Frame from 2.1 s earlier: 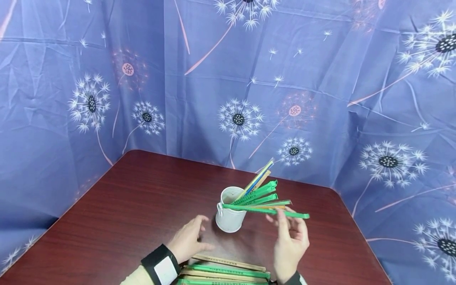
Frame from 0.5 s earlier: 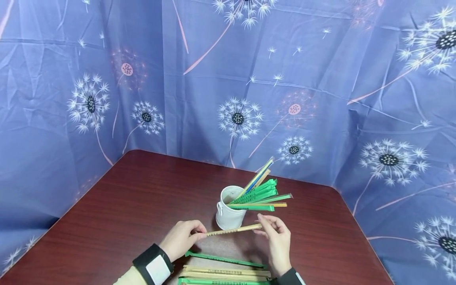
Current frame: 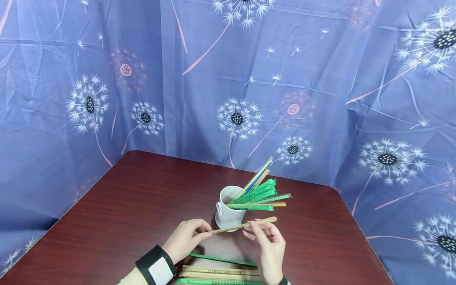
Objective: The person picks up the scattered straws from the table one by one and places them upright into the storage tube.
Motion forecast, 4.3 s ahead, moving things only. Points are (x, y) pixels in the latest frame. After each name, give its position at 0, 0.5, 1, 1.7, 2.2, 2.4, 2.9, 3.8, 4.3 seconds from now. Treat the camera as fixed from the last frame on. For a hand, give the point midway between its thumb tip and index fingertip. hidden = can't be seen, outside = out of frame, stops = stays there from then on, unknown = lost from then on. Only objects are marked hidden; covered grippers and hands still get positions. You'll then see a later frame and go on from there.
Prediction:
brown paper-wrapped straw: (242, 226) (272, 206) (262, 206) (253, 205) (252, 206) (252, 206) (252, 206) hidden hidden
green wrapped straw: (225, 260) (225, 260) (229, 262) (232, 239) (243, 221) (247, 223) (266, 212) (254, 209) (249, 208)
brown paper-wrapped straw: (224, 270) (224, 270) (224, 270) (224, 270) (224, 270) (224, 270) (224, 270) (230, 271) (229, 254)
left hand: (214, 232) (206, 255) (200, 261) (206, 239) (211, 227) (214, 230) (216, 259) (208, 265) (207, 252)
right hand: (258, 224) (293, 207) (275, 207) (261, 207) (262, 221) (259, 222) (281, 213) (262, 210) (255, 210)

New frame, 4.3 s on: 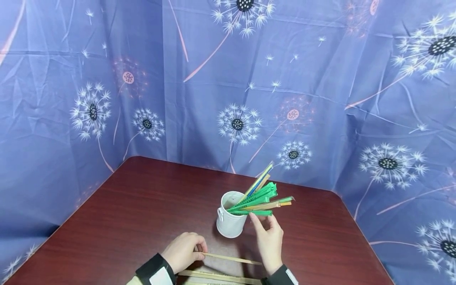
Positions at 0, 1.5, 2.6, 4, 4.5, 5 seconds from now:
brown paper-wrapped straw: (230, 259) (248, 234) (275, 210) (262, 207) hidden hidden
brown paper-wrapped straw: (221, 277) (221, 277) (232, 281) (233, 252) (236, 235) (243, 228)
left hand: (208, 258) (217, 254) (206, 279) (210, 259) (215, 251) (222, 247)
right hand: (255, 214) (273, 230) (295, 212) (262, 205) (274, 219) (257, 222)

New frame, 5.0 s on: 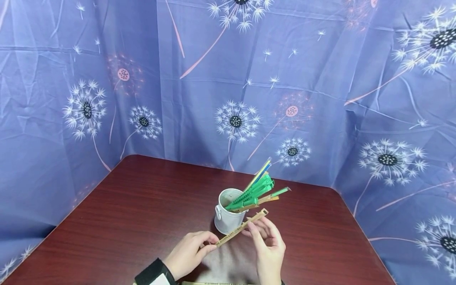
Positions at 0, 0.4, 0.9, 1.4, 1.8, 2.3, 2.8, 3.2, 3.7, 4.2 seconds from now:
brown paper-wrapped straw: (241, 228) (244, 227) (267, 214) (266, 207) (255, 205) (254, 206) (254, 206) (254, 206) (254, 206) hidden
brown paper-wrapped straw: (216, 283) (216, 283) (216, 283) (233, 282) (227, 279) (230, 266) (232, 250) (243, 229) (267, 213) (283, 199)
left hand: (221, 246) (223, 246) (210, 277) (205, 283) (204, 280) (209, 269) (209, 250) (216, 240) (229, 219) (238, 204)
right hand: (256, 221) (258, 220) (288, 215) (285, 209) (264, 206) (260, 208) (271, 216) (268, 221) (283, 213) (294, 199)

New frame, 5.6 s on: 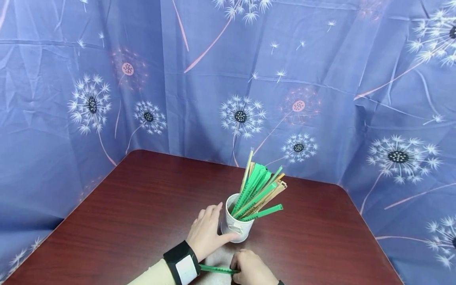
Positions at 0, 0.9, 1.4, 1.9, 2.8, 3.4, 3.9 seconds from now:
green wrapped straw: (227, 271) (271, 207) (277, 203) (263, 207) (266, 210) stops
brown paper-wrapped straw: hidden hidden hidden hidden (216, 198) (231, 182) (238, 191)
left hand: (232, 218) (230, 256) unknown
right hand: (239, 276) (264, 218) (269, 210) (252, 215) (256, 221) (257, 223) (258, 225)

